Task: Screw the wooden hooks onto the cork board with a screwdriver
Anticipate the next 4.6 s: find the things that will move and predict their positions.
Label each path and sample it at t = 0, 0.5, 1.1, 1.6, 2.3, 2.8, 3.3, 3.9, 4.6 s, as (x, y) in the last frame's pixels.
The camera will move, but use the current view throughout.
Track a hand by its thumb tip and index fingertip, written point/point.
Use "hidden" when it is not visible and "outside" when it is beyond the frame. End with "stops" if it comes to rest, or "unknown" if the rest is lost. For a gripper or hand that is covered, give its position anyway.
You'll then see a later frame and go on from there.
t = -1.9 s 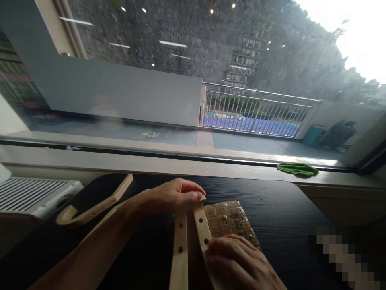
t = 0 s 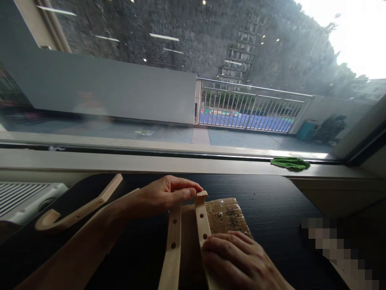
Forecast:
wooden hook: (205, 236) (203, 237) (201, 237) (202, 238) (200, 246) (201, 248) (201, 247) (202, 244) (205, 241)
small metal screw: hidden hidden hidden hidden hidden hidden hidden (163, 203) (201, 216)
left hand: (197, 192)/(204, 193) (203, 195)/(205, 194) (202, 194)/(203, 195) (187, 185)/(190, 181) (117, 225)/(118, 230) (118, 225)/(123, 225) (123, 223)/(128, 223) (159, 205)/(158, 199) (201, 215)/(201, 227)
right hand: outside/(205, 259) outside/(202, 263) (212, 286)/(202, 260) (214, 285)/(200, 264) outside/(202, 270) (220, 283)/(202, 270) (225, 284)/(202, 269) (221, 289)/(202, 268) outside/(202, 271)

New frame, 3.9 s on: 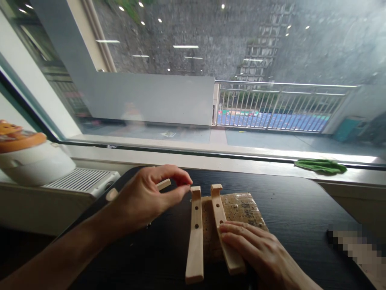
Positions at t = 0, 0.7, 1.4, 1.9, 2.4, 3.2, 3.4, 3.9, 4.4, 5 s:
small metal screw: (191, 186) (220, 203) hidden hidden (221, 203) (219, 202) stops
black-handled screwdriver: hidden hidden hidden hidden hidden hidden hidden hidden (274, 269) (236, 188)
left hand: (188, 186)/(187, 183) (220, 201)/(220, 212) (222, 203)/(225, 209) (222, 204)/(226, 207) (213, 198)/(224, 193) (219, 202)/(225, 198) (218, 203)/(222, 202) (219, 202)/(220, 204) (219, 202)/(221, 205) (218, 202)/(222, 202)
right hand: (237, 260)/(221, 241) (232, 264)/(221, 244) (233, 260)/(220, 241) (234, 257)/(222, 243) (236, 255)/(222, 245) (235, 258)/(222, 241) (237, 258)/(222, 241) (234, 264)/(222, 239) (259, 231)/(246, 220) (244, 188)/(237, 190)

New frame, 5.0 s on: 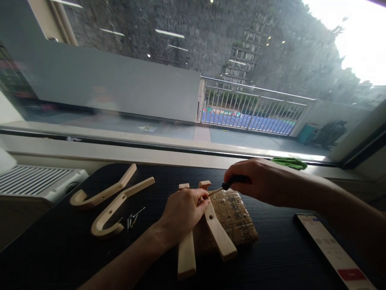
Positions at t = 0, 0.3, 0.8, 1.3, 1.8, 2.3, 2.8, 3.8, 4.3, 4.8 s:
black-handled screwdriver: (228, 184) (223, 184) (221, 184) (217, 184) (209, 182) (211, 182) (212, 183) (210, 181) stops
right hand: (236, 184)/(229, 187) (231, 184)/(222, 188) (229, 185)/(221, 189) (225, 182)/(216, 188) (216, 179)/(205, 184) (213, 178)/(214, 179) (212, 178)/(220, 182) (216, 180)/(212, 177) (217, 178)/(210, 173) (216, 175)/(216, 173)

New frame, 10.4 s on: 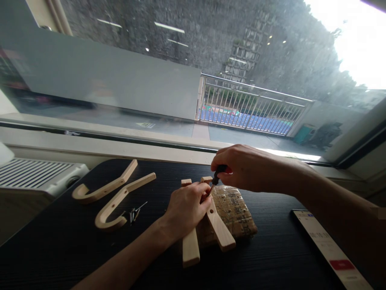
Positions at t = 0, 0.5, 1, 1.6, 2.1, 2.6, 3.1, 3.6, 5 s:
right hand: (226, 175)/(218, 178) (220, 173)/(215, 176) (218, 170)/(213, 173) (219, 175)/(220, 175) (220, 172)/(221, 173) (221, 170)/(214, 171) (222, 170)/(211, 170) (224, 172)/(212, 169) (223, 168)/(214, 171)

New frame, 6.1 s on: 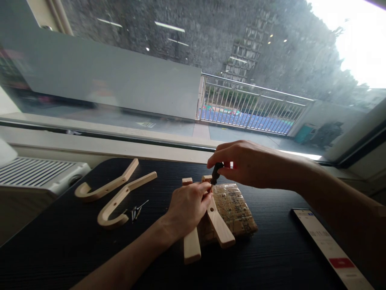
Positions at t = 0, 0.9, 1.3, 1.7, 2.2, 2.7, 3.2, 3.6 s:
left hand: (210, 193)/(211, 195) (211, 194)/(211, 195) (210, 193)/(211, 194) (211, 193)/(212, 194) (211, 193)/(211, 193) (210, 194)/(212, 195) (213, 201)/(213, 195) (213, 201)/(210, 197)
right hand: (221, 172)/(209, 171) (220, 173)/(219, 173) (224, 173)/(212, 172) (220, 172)/(220, 177) (221, 169)/(220, 171) (220, 173)/(216, 178) (219, 178)/(214, 176) (219, 176)/(212, 176)

